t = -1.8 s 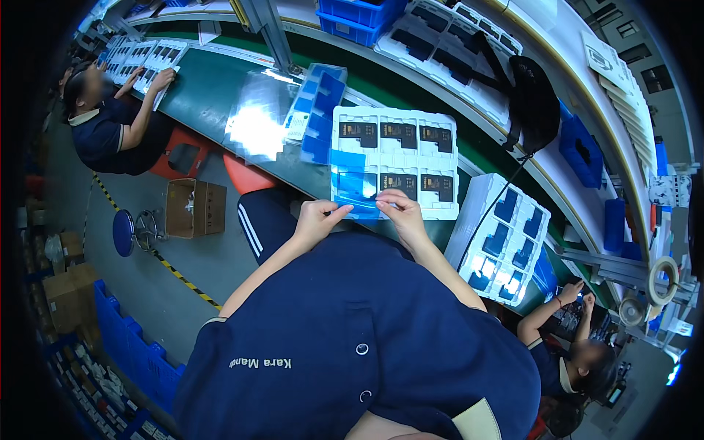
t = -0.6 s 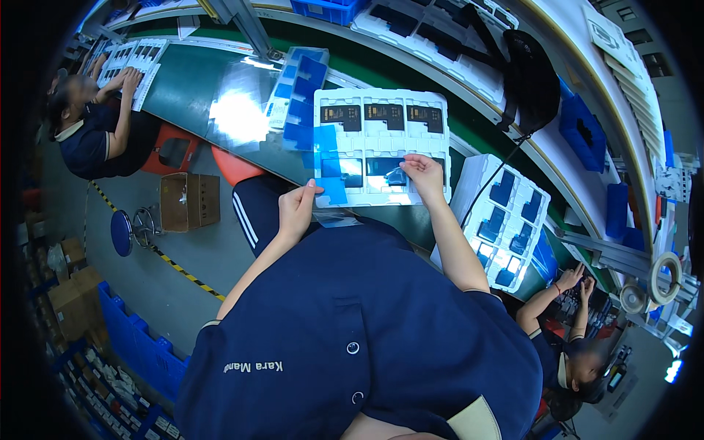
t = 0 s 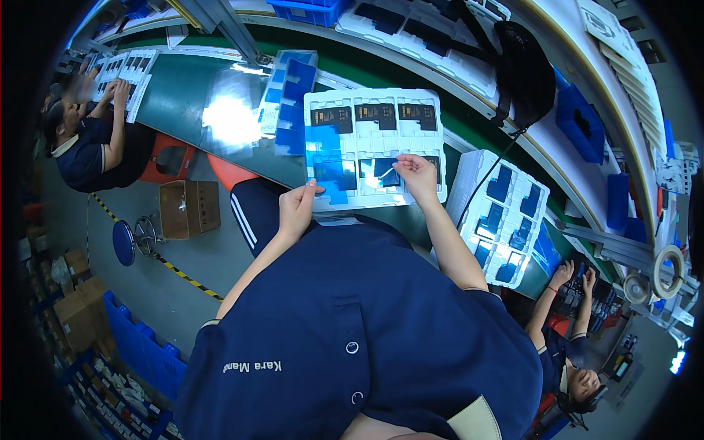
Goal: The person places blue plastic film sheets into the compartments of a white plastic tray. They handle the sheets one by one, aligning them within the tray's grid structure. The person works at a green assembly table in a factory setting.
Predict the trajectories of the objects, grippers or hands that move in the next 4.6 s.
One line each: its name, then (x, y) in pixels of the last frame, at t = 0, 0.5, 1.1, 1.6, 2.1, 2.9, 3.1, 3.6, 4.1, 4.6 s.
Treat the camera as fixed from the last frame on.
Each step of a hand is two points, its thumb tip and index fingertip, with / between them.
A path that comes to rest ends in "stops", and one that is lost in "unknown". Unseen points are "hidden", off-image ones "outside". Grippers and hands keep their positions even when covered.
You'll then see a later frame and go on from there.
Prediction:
clear backing sheet for blue films: (326, 168) (333, 170) (337, 177) (336, 174) (336, 174) (336, 174) (336, 174) (333, 165) (323, 182) (317, 180)
blue film piece: hidden hidden (348, 182) (416, 140) (421, 167) stops
left hand: (314, 182)/(320, 190) (327, 193)/(319, 161) (336, 195)/(334, 197) (320, 181)/(330, 192) (321, 181)/(331, 192) unknown
right hand: (394, 165)/(397, 159) (383, 173)/(395, 148) (362, 189)/(361, 183) (434, 154)/(433, 147) (435, 166)/(438, 155) (434, 166)/(436, 156) (434, 165)/(436, 156) (416, 167)/(428, 143) (344, 184)/(343, 173) (338, 176)/(339, 174)

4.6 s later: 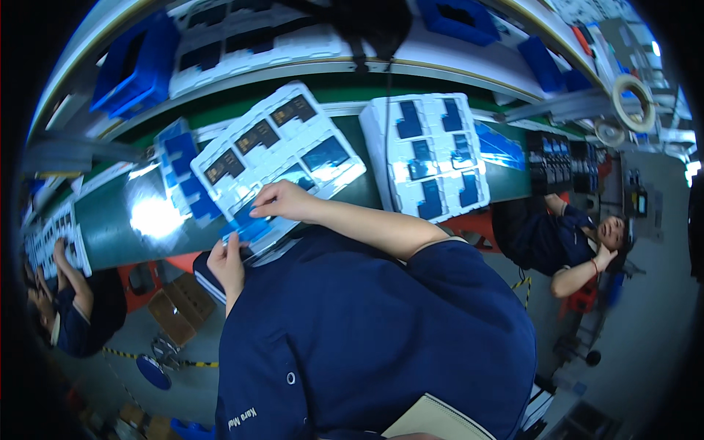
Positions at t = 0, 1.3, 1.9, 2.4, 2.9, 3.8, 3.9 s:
clear backing sheet for blue films: (241, 230) (168, 241) (176, 253) (179, 252) (178, 252) (218, 223) (218, 224)
blue film piece: (252, 223) (215, 179) (239, 159) (235, 168) (234, 168) (221, 170) (221, 170)
left hand: (234, 236)/(238, 245) (166, 255)/(171, 251) (177, 266)/(181, 262) (180, 264)/(184, 260) (181, 265)/(185, 262) (221, 245)/(204, 225) (223, 247)/(202, 225)
right hand: (254, 216)/(255, 213) (223, 179)/(224, 172) (248, 151)/(248, 142) (243, 156)/(243, 149) (242, 155)/(242, 149) (231, 224)/(213, 195) (234, 223)/(215, 193)

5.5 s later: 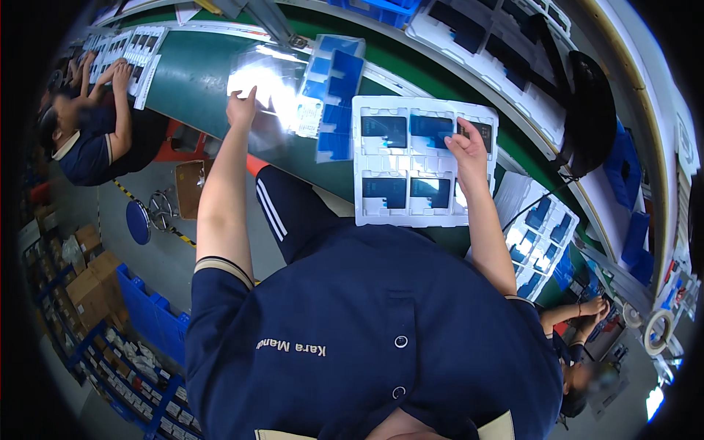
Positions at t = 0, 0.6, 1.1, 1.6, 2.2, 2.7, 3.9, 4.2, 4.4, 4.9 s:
clear backing sheet for blue films: hidden (346, 107) (346, 107) (346, 107) (346, 107) (339, 111) (408, 154) (397, 149) (396, 150) (405, 156)
blue film piece: hidden hidden hidden hidden hidden hidden hidden hidden (399, 156) (419, 160)
left hand: (255, 91)/(237, 97) (418, 156)/(403, 116) (418, 155)/(409, 122) unknown
right hand: (446, 140)/(450, 125) (448, 130)/(453, 121) (444, 129)/(448, 122) (444, 130)/(448, 122) (437, 135)/(439, 126) (437, 131)/(439, 123) (415, 174)/(417, 145) (409, 173)/(407, 154) (408, 167)/(410, 161) (437, 159)/(436, 159)

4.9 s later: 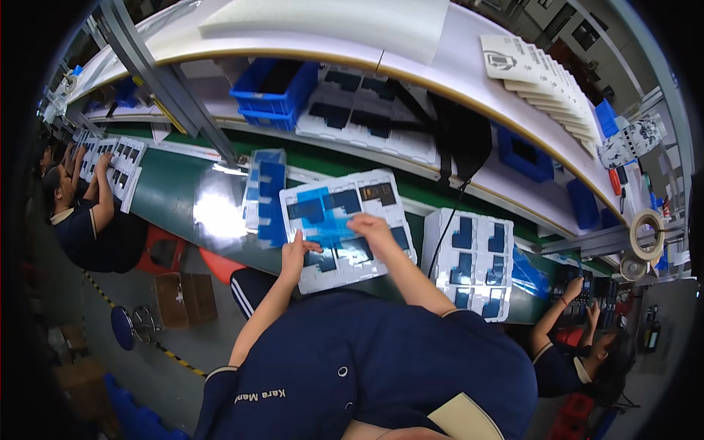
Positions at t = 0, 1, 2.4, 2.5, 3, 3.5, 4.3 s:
white plastic compartment tray: (348, 229) (348, 229) (346, 229) (345, 229) (349, 225) (354, 236) (483, 293)
clear backing sheet for blue films: (316, 219) (318, 217) (280, 220) (260, 250) (268, 238) (266, 223) (303, 217)
blue film piece: (352, 253) (352, 253) (353, 250) (353, 250) (350, 250) (352, 267) (473, 308)
blue film piece: (397, 240) (397, 240) (386, 242) (387, 241) (391, 238) (397, 271) (482, 343)
blue film piece: (306, 210) (306, 210) (306, 210) (305, 211) (304, 209) (314, 202) (497, 259)
blue film piece: (343, 200) (343, 200) (342, 202) (340, 201) (340, 198) (358, 205) (508, 290)
blue film piece: (339, 228) (377, 193) (379, 193) (377, 192) (380, 186) (409, 207) (516, 321)
left hand: (299, 231)/(316, 248) (298, 232)/(317, 245) (303, 247)/(282, 233) (301, 245)/(284, 236) (286, 239)/(293, 233) (265, 233)/(276, 222) (319, 255)/(306, 232)
right hand: (352, 222)/(352, 223) (390, 194)/(394, 189) (389, 207)/(402, 203) (392, 203)/(400, 204) (393, 207)/(391, 204) (414, 236)/(404, 232) (502, 335)/(499, 327)

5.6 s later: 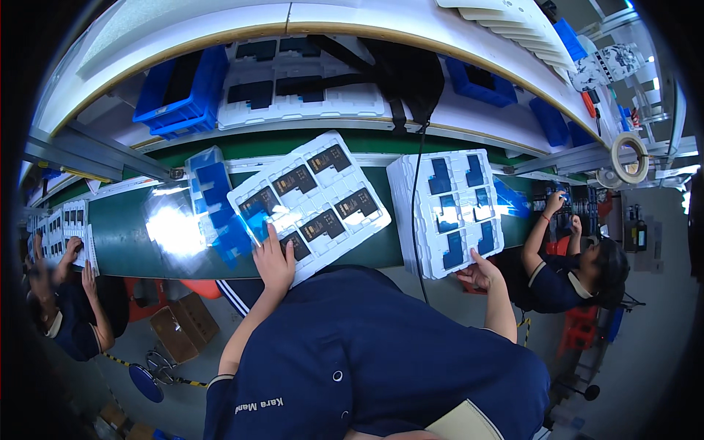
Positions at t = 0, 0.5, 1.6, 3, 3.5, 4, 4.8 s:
clear backing sheet for blue films: (262, 220) (260, 218) (279, 232) (253, 259) (254, 253) (255, 252) (275, 257)
left hand: (289, 244)/(269, 225) (289, 243)/(269, 224) (282, 257)/(276, 243) (257, 261)/(257, 267) (263, 257)/(264, 253) (276, 254)/(264, 255) (272, 268)/(254, 246)
right hand: (471, 250)/(464, 253) (467, 252)/(460, 254) (333, 232)/(327, 196) (303, 233)/(301, 219) (303, 237)/(303, 229) (302, 237)/(302, 229) (294, 257)/(281, 239)

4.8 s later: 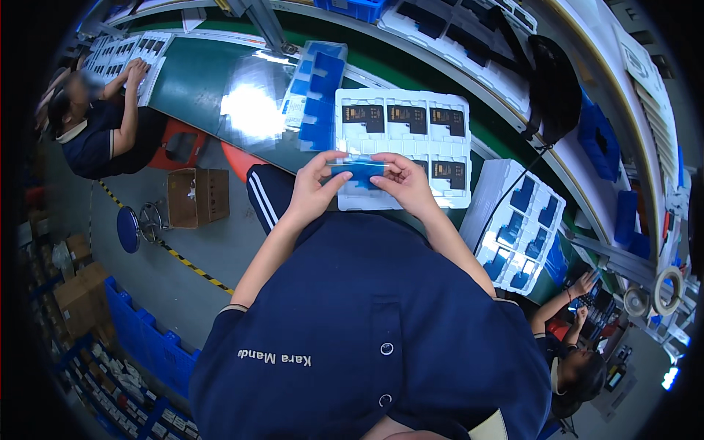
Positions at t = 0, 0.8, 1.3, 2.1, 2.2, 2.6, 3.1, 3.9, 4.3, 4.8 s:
clear backing sheet for blue films: (356, 170) (338, 167) (326, 157) (332, 135) (340, 138) (369, 162) (359, 192) (254, 145) hidden hidden
blue film piece: (364, 175) (406, 156) (404, 171) (401, 172) (403, 172) hidden hidden (408, 178) stops
blue film piece: hidden hidden hidden (338, 134) (345, 137) (379, 163) (369, 159) (462, 148) (461, 172) (445, 173)
left hand: (348, 178)/(343, 148) (321, 156)/(327, 173) (312, 149)/(319, 163) (326, 153)/(325, 140) (333, 156)/(330, 138) (366, 181)/(362, 149) (359, 187)/(357, 154) (247, 114)/(245, 112) (338, 108)/(323, 84) (419, 203)/(424, 157)
right hand: (374, 182)/(372, 158) (422, 167)/(422, 162) (422, 173)/(424, 163) (420, 174)/(429, 156) (415, 173)/(429, 150) (387, 175)/(384, 159) (386, 174)/(383, 162) (471, 165)/(473, 154) (473, 184)/(474, 179) (459, 176)/(462, 166)

